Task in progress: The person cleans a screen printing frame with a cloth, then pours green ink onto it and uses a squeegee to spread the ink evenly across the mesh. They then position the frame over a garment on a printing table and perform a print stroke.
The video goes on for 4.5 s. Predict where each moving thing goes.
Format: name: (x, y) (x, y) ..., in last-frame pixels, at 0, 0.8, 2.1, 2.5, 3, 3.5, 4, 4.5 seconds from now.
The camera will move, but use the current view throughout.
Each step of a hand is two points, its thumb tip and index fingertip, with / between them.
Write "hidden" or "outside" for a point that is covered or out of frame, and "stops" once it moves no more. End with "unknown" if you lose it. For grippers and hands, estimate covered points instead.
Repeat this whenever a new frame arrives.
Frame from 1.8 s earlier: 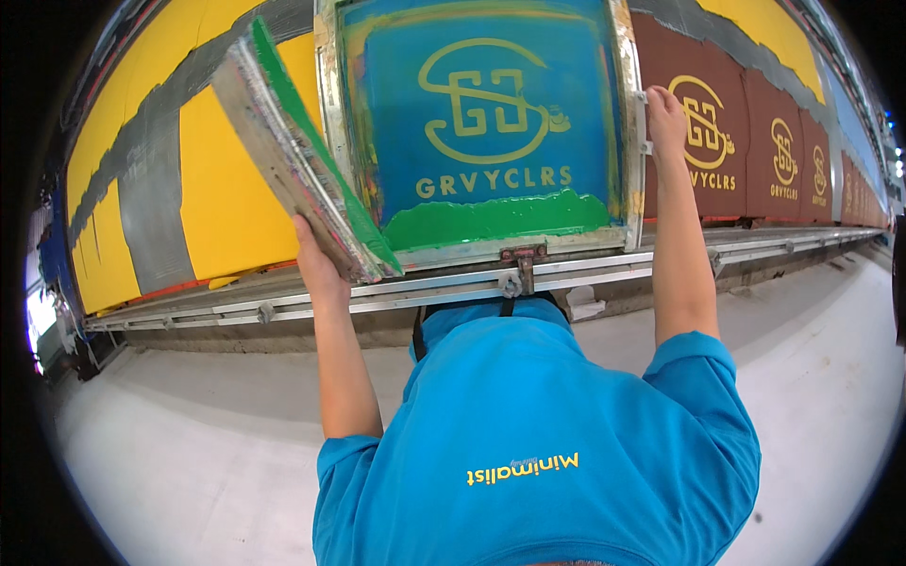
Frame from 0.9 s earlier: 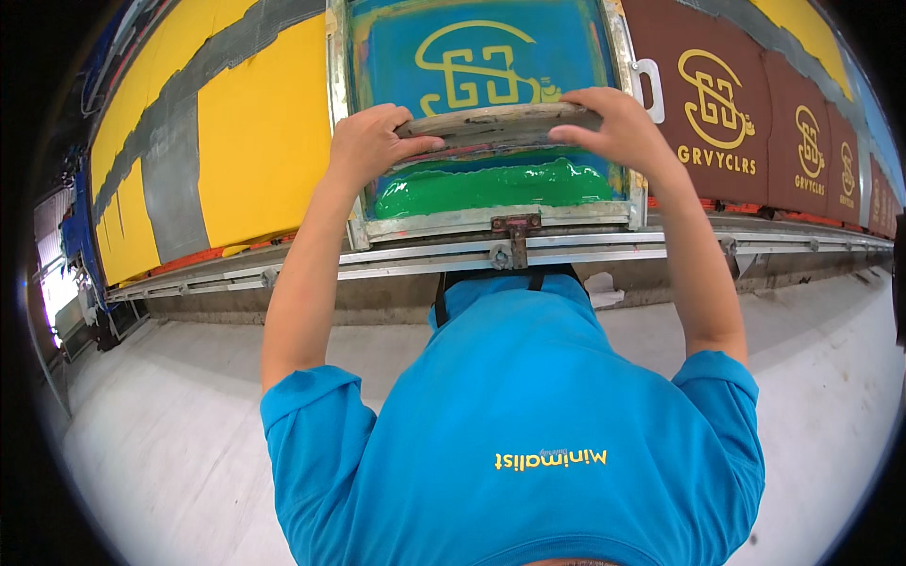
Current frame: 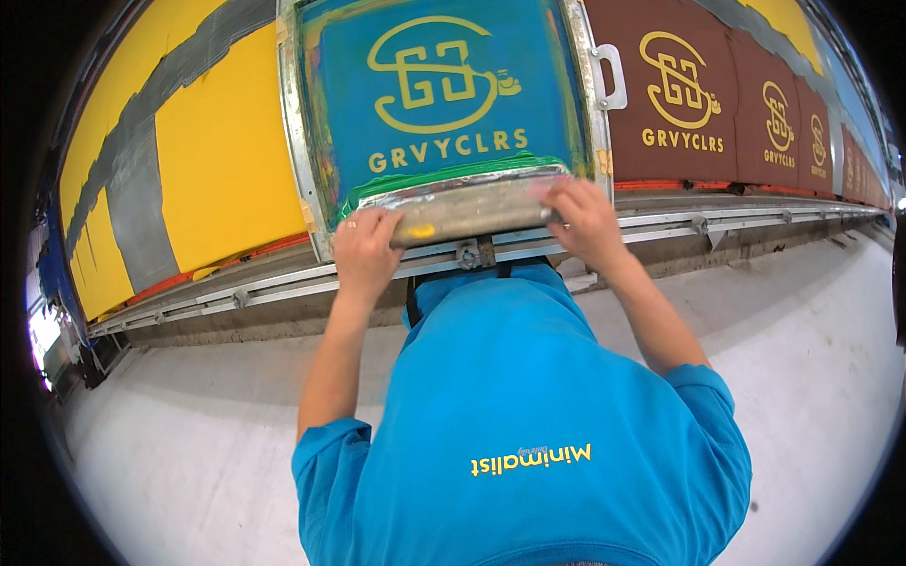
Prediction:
ink-stained wooden squeegee: (464, 207) (443, 131) (368, 104) (373, 167) (392, 85) (358, 114) (367, 90) (371, 87)
left hand: (397, 243)/(399, 218) (401, 148)/(363, 140) (314, 130)/(287, 130) (306, 209)/(303, 177) (340, 104)/(309, 97) (292, 162)/(286, 135) (299, 136)/(280, 121) (316, 107)/(292, 106)
right hand: (555, 215)/(549, 199) (518, 118)/(532, 109) (443, 81)/(457, 67) (478, 179)/(464, 152) (463, 66)/(483, 53) (462, 106)/(454, 79) (459, 81)/(467, 53) (442, 62)/(461, 54)

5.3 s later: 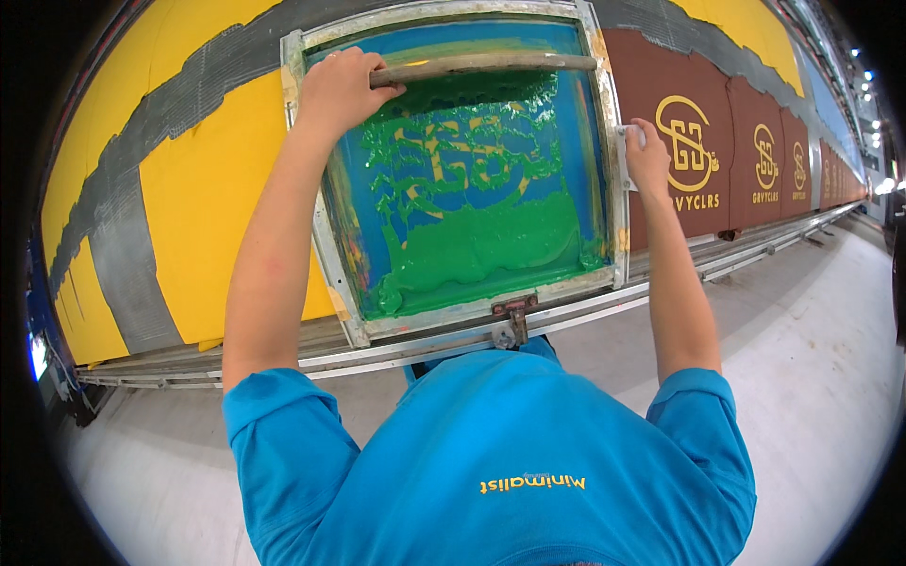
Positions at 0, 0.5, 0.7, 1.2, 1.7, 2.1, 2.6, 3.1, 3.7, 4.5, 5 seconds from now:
ink-stained wooden squeegee: (464, 74) (462, 68) (462, 68) (458, 62) (457, 63) (461, 87) (489, 244) (487, 210) (465, 63) (499, 281) (489, 290)
metal screen printing frame with logo mesh: (462, 158) (461, 156) (466, 162) (466, 162) (466, 162) (466, 162) (466, 162) (466, 162) (466, 162) (466, 162) (468, 137)
left hand: (395, 87)/(375, 72) (390, 84)/(366, 73) (390, 82)/(361, 81) (391, 80)/(362, 77) (389, 80)/(360, 77) (395, 100)/(366, 92) (407, 268)/(405, 249) (414, 240)/(392, 221) (396, 83)/(365, 80) (432, 311)/(418, 286) (464, 316)/(472, 285)
right hand: (629, 123)/(634, 118) (626, 128)/(635, 119) (606, 79)/(629, 54) (534, 69)/(561, 53) (537, 69)/(563, 56) (543, 86)/(566, 74) (572, 234)/(574, 225) (574, 205)/(579, 190) (538, 67)/(558, 54) (579, 259)/(587, 232) (640, 100)/(642, 89)

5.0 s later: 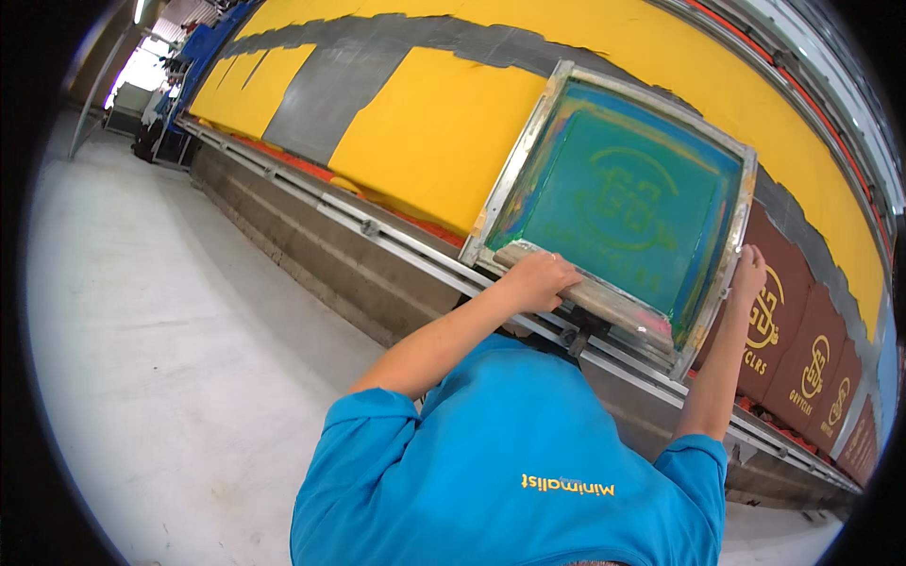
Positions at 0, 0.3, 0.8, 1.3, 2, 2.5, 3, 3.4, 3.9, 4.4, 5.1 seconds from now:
ink-stained wooden squeegee: (583, 291) (575, 272) (586, 284) (643, 168) (669, 120) (656, 178) (617, 299) (687, 145) (687, 160) (631, 322) (638, 327)
metal screen printing frame with logo mesh: (620, 212) (607, 191) (607, 198) (611, 203) (637, 216) (637, 216) (637, 216) (637, 216) (637, 216) (637, 216) (646, 229)
left hand: (554, 298)/(576, 280) (540, 280)/(569, 262) (544, 295)/(582, 267) (615, 156)/(632, 152) (619, 104)/(594, 87) (603, 154)/(588, 137) (550, 277)/(544, 251) (633, 129)/(605, 111) (638, 137)/(617, 120) (553, 299)/(564, 272) (617, 342)/(634, 324)
right hand: (742, 247)/(747, 244) (742, 234)/(747, 232) (743, 235)/(749, 234) (741, 243)/(752, 243) (719, 154)/(735, 153) (708, 221)/(719, 214) (678, 340)/(688, 324) (728, 186)/(741, 187) (730, 196)/(747, 199) (684, 370)/(696, 348) (779, 277)/(777, 280)

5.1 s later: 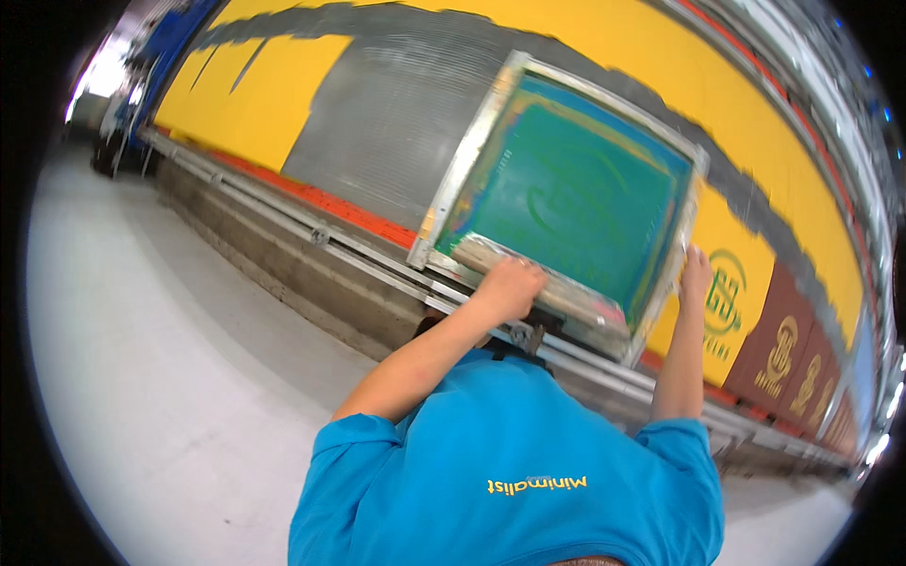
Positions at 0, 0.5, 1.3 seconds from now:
ink-stained wooden squeegee: (541, 284) (470, 178) (277, 149)
metal screen printing frame with logo mesh: (569, 207) (551, 125) (343, 116)
left hand: (524, 296)/(537, 282) (456, 189)/(462, 181) (267, 153)/(279, 145)
right hand: (691, 246)/(692, 249) (676, 142)/(684, 143) (386, 106)/(402, 102)

